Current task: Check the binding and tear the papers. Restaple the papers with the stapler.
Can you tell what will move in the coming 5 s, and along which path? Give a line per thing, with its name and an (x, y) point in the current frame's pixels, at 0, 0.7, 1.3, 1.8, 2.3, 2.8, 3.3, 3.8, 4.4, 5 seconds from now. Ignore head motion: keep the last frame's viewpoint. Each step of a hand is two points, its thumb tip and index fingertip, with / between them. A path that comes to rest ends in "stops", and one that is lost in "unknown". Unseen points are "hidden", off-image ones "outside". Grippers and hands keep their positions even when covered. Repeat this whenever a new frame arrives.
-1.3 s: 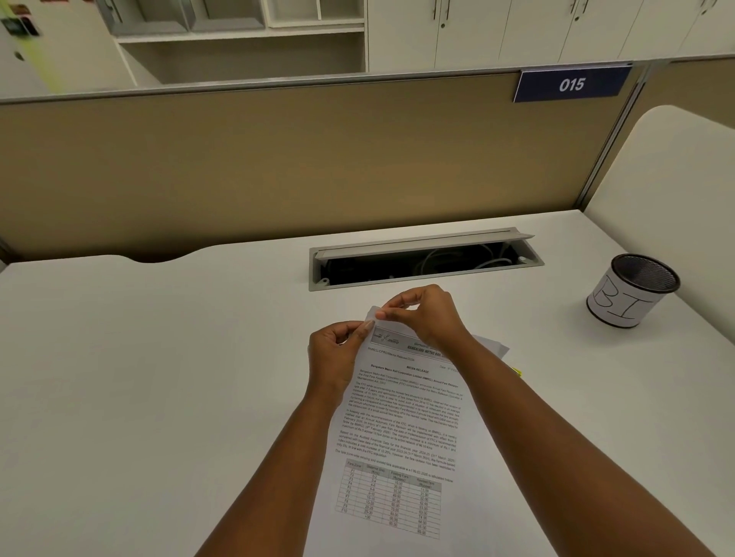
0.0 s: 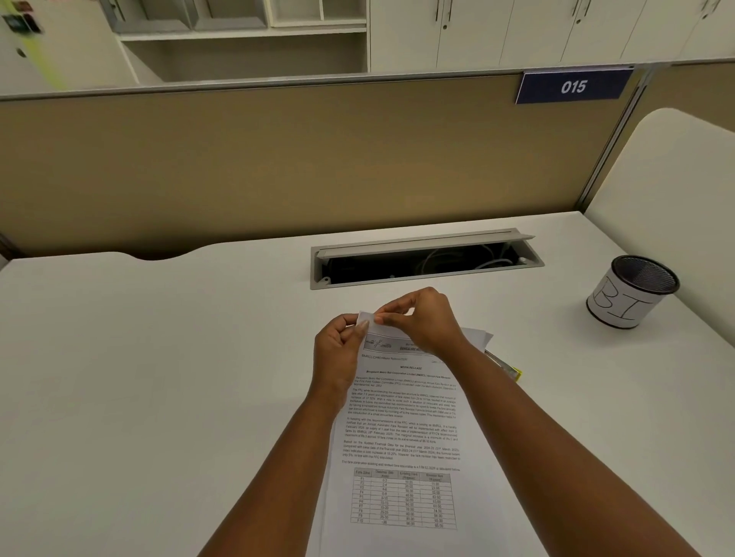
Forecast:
stack of printed papers: (404, 440) (398, 432) (402, 401) (400, 394) (380, 425) (374, 447) (381, 441) (381, 436) (379, 439) (364, 445)
silver and yellow stapler: (503, 365) (503, 365) (503, 365) (503, 365) (503, 365) (503, 365) (480, 343) (469, 296) (422, 304) (418, 313)
left hand: (365, 319)/(371, 320) (354, 309)/(360, 309) (347, 384)/(343, 374) (346, 392)/(338, 393) (365, 313)/(374, 321) (349, 328)/(357, 333) (352, 328)/(346, 328) (369, 324)/(361, 330) (378, 322)/(375, 322) (388, 323)/(385, 325)
right hand: (374, 314)/(377, 312) (377, 310)/(378, 300) (401, 291)/(403, 286) (404, 286)/(405, 283) (390, 312)/(393, 311) (477, 340)/(491, 339) (481, 362)/(497, 358) (460, 281)/(454, 280) (399, 332)/(402, 317) (408, 342)/(407, 325)

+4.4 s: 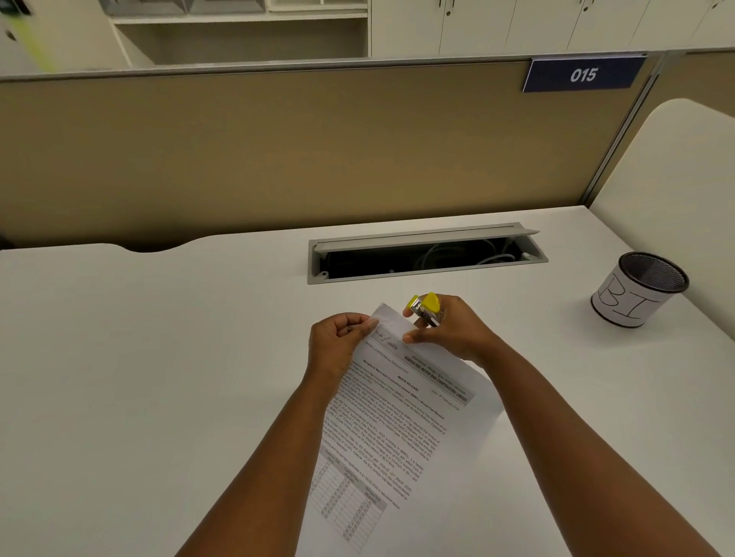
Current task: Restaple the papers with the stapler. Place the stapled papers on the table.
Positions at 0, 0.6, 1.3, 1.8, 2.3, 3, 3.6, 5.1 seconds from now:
stack of printed papers: (377, 442) (362, 448) (357, 452) (356, 456) (355, 454) (356, 442) (357, 434) (349, 381)
silver and yellow stapler: (427, 310) (424, 320) (418, 331) (420, 334) (422, 331) (420, 326) (483, 341) (497, 371)
left hand: (377, 320)/(374, 320) (388, 321)/(384, 323) (399, 324)/(395, 328) (401, 326)/(397, 329) (402, 326)/(398, 331) (395, 320)/(390, 324) (384, 313)/(379, 316) (288, 400)/(282, 396)
right hand: (398, 331)/(402, 315) (408, 341)/(407, 323) (402, 351)/(408, 343) (406, 357)/(407, 345) (405, 353)/(412, 347) (398, 340)/(401, 328) (465, 345)/(489, 345) (389, 369)/(395, 373)

